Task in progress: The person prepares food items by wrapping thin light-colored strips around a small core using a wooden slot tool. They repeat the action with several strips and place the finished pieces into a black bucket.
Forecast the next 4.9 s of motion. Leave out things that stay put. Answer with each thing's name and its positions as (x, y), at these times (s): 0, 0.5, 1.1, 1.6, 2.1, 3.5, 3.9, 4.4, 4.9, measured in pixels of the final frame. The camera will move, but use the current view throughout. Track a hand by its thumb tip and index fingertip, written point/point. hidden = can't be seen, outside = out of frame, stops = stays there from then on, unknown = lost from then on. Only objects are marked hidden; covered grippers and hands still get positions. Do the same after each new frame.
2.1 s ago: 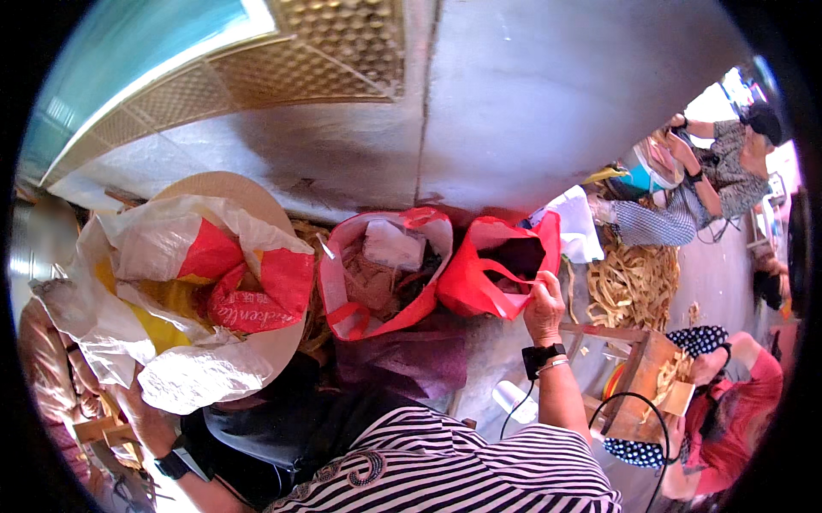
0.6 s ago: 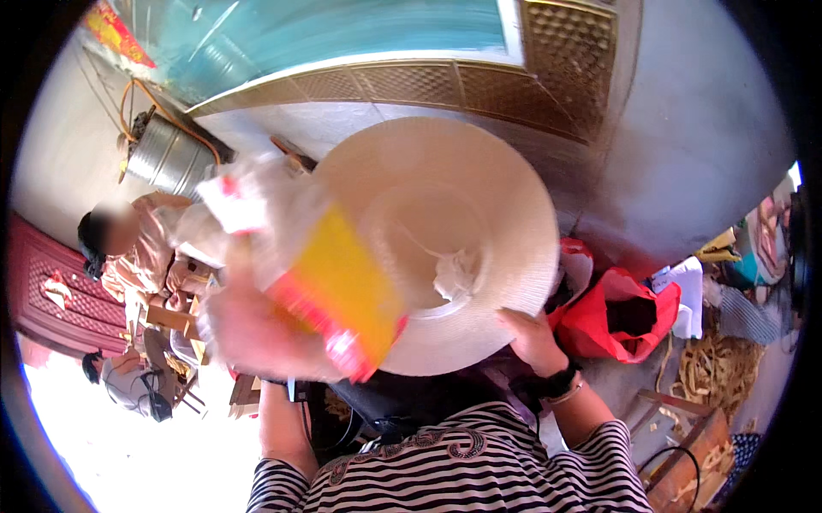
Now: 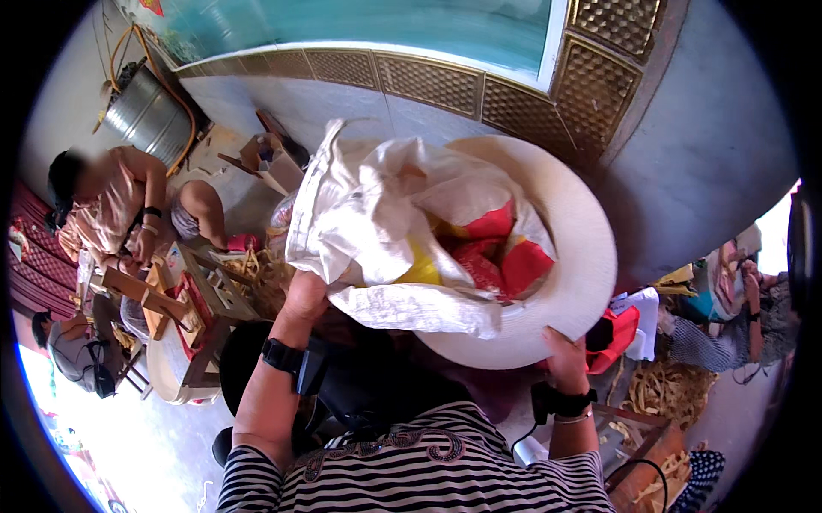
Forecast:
white woven sack with red and yellow print: (411, 237) (555, 242) (458, 280) stops
wide-brimmed straw hat: (520, 256) (619, 294) (566, 288) (531, 288) stops
pink towel: hidden hidden hidden hidden hidden hidden outside outside (532, 333)
left hand: (342, 252)/(346, 232) (498, 277)/(482, 268) (382, 297)/(379, 289) (269, 391)/(277, 390) (383, 414)/(387, 414) (223, 439)/(236, 434) (236, 423)/(246, 420) (283, 396)/(288, 398) (268, 384)/(270, 388)
right hand: (549, 335)/(554, 313) (620, 347)/(623, 329) (561, 339)/(553, 336) (483, 329)/(482, 328) (360, 334)/(356, 334) (295, 454)/(269, 434) (281, 470)/(254, 452) (346, 404)/(330, 377) (568, 286)/(546, 243)

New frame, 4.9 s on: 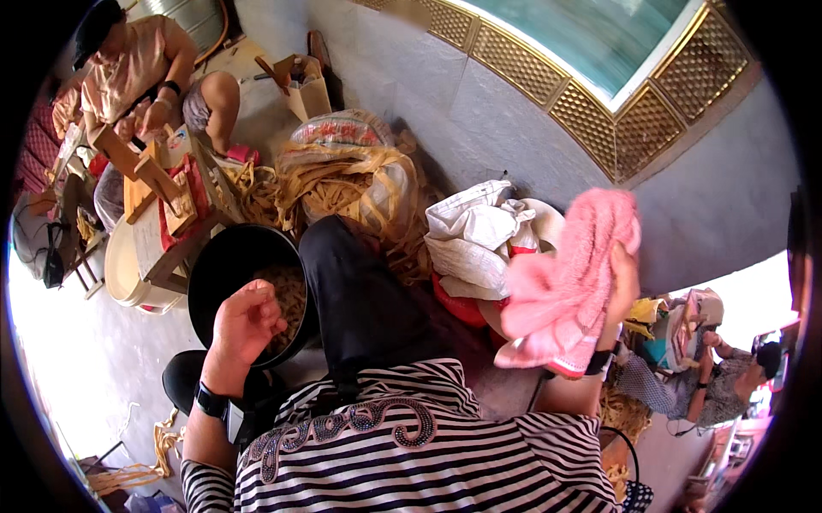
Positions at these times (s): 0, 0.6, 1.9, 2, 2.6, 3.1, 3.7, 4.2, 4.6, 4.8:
long pale tofu skin strip: hidden hidden (398, 159) (400, 154) (376, 127) (391, 170) (361, 21) (157, 223) (134, 185) (134, 212)
left hand: (264, 290)/(266, 295) (275, 286)/(277, 290) (231, 253)/(231, 256) (231, 252)/(231, 256) (236, 251)/(236, 255) (258, 249)/(259, 251) (225, 229)/(229, 236) (146, 228)/(163, 206) (183, 252)/(190, 229) (129, 247)/(140, 198)
right hand: (612, 247)/(599, 211) (525, 272)/(534, 267) (411, 128)/(410, 136) (410, 116)/(407, 125) (344, 77)/(353, 101) (409, 169)/(410, 168) outside (147, 204)/(165, 207) (144, 198)/(148, 216) (146, 210)/(154, 229)

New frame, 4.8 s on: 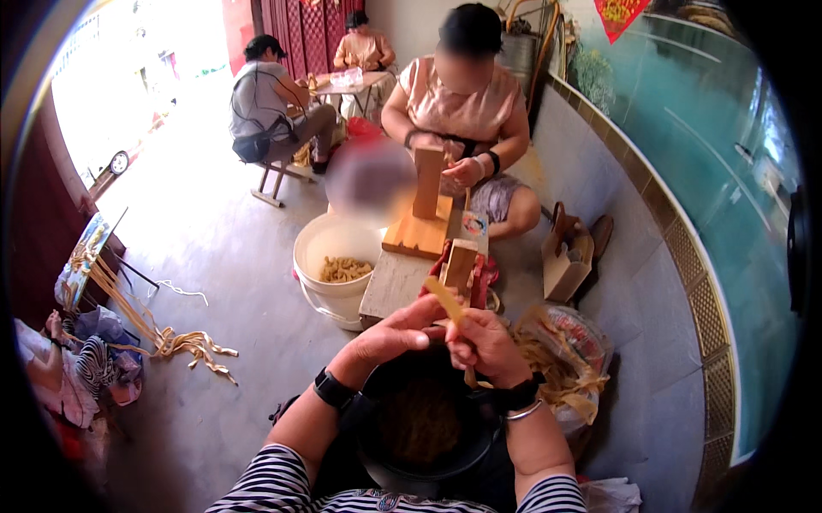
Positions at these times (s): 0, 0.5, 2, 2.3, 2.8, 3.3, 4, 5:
long pale tofu skin strip: (448, 304) (416, 333) (453, 328) (445, 336) (450, 316) (454, 300) (446, 325) (454, 326)
left hand: (429, 340)/(458, 293) (392, 291)/(412, 299) (451, 342)/(449, 333) (448, 335)/(435, 354) (430, 366)/(427, 364) (441, 302)/(438, 296) (457, 339)/(453, 327) (437, 344)/(447, 333)
right hand: (461, 316)/(451, 336) (437, 339)/(428, 353) (465, 335)/(455, 331) (470, 342)/(466, 344) (468, 352)/(470, 355) (469, 297)/(471, 302) (454, 318)/(449, 332) (456, 331)/(447, 338)

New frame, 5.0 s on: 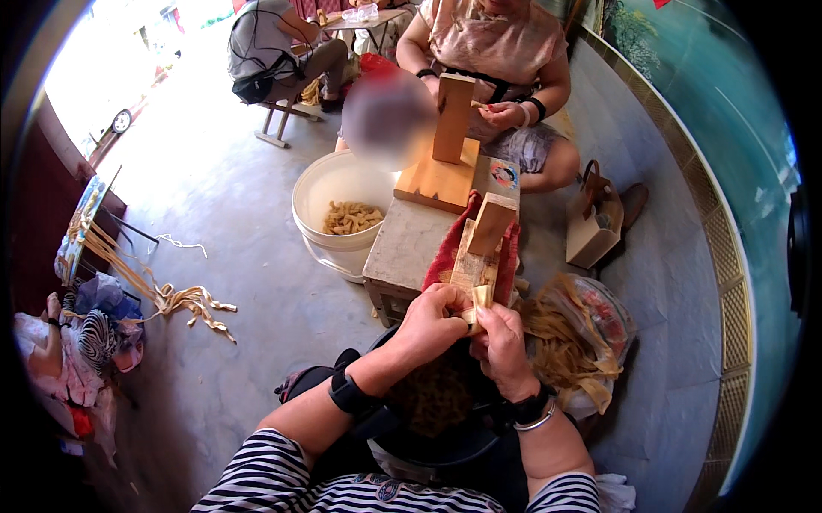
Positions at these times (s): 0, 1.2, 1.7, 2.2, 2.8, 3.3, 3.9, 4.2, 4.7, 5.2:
long pale tofu skin strip: (479, 303) (480, 319) (484, 310) (490, 277) (433, 308) (489, 294) (473, 325) (474, 321) (487, 312) (482, 325)
left hand: (456, 323)/(469, 310) (460, 308)/(435, 330) (462, 319)/(457, 314) (459, 278)/(448, 271) (400, 244)/(419, 256) (472, 313)/(484, 295) (455, 314)/(450, 311) (466, 316)/(459, 307) (453, 296)/(434, 331) (466, 337)/(464, 329)
right hand: (482, 309)/(470, 317) (506, 326)/(502, 328) (503, 308)/(503, 311) (499, 274)/(507, 284) (452, 316)/(453, 334) (482, 307)/(477, 317) (469, 327)/(466, 321) (493, 325)/(480, 321) (511, 317)/(507, 320) (495, 321)/(497, 326)

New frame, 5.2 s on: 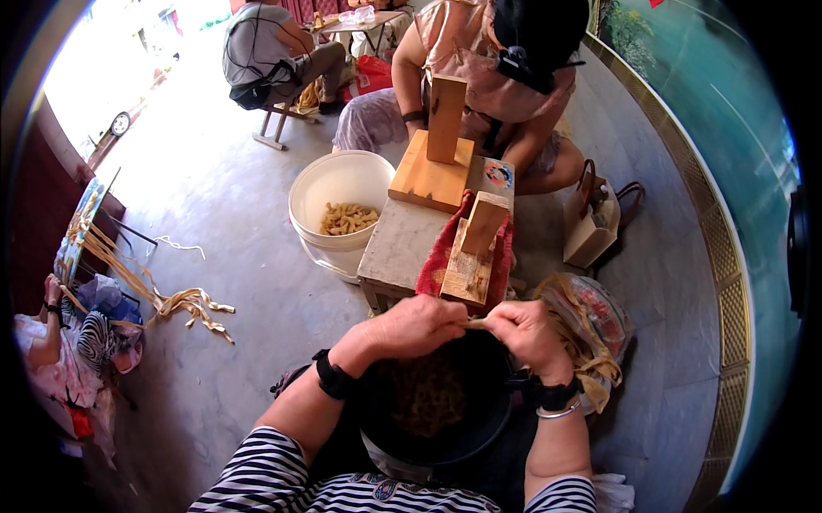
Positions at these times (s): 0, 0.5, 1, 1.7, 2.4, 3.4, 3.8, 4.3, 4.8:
long pale tofu skin strip: (477, 323) (475, 267) (439, 292) (473, 300) (464, 307) (467, 317) (478, 302) (472, 268) (476, 300)
left hand: (460, 336)/(458, 328) (459, 270)/(451, 264) (429, 258)/(447, 276) (448, 314)/(462, 302) (458, 297)/(451, 293) (453, 308)/(445, 292) (459, 306)/(453, 300) (458, 268)/(452, 263) (469, 312)/(455, 303)
right hand: (489, 320)/(491, 325) (491, 269)/(498, 277) (451, 307)/(443, 323) (474, 302)/(467, 318) (475, 316)/(472, 318) (495, 317)/(494, 321) (496, 297)/(498, 302) (488, 268)/(494, 278) (478, 298)/(480, 316)

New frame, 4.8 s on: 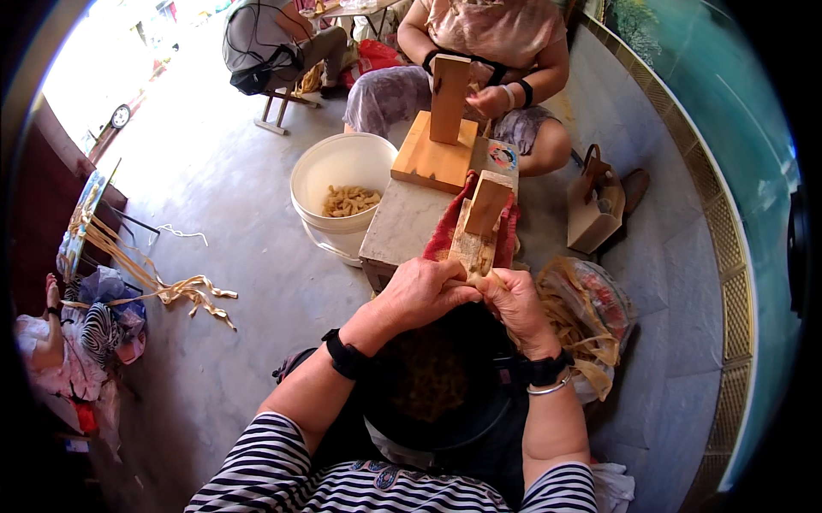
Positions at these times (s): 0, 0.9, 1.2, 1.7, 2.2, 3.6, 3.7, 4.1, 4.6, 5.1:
long pale tofu skin strip: (478, 281) (466, 286) (465, 280) (454, 288) (483, 287) (473, 299) (473, 303) (483, 257) (490, 276) (424, 288)
left hand: (471, 294)/(456, 284) (478, 300)/(472, 264) (470, 285)/(485, 272) (429, 263)/(435, 259) (450, 305)/(458, 294) (449, 299)/(444, 284) (456, 310)/(456, 281) (461, 259)/(455, 255) (471, 291)/(457, 279) (380, 225)/(408, 239)
right hand: (479, 279)/(482, 298) (479, 275)/(457, 292) (478, 278)/(456, 295) (464, 305)/(442, 296) (482, 288)/(471, 307) (501, 303)/(499, 307) (493, 307)/(492, 311) (505, 260)/(506, 263) (489, 263)/(489, 277) (447, 294)/(437, 306)

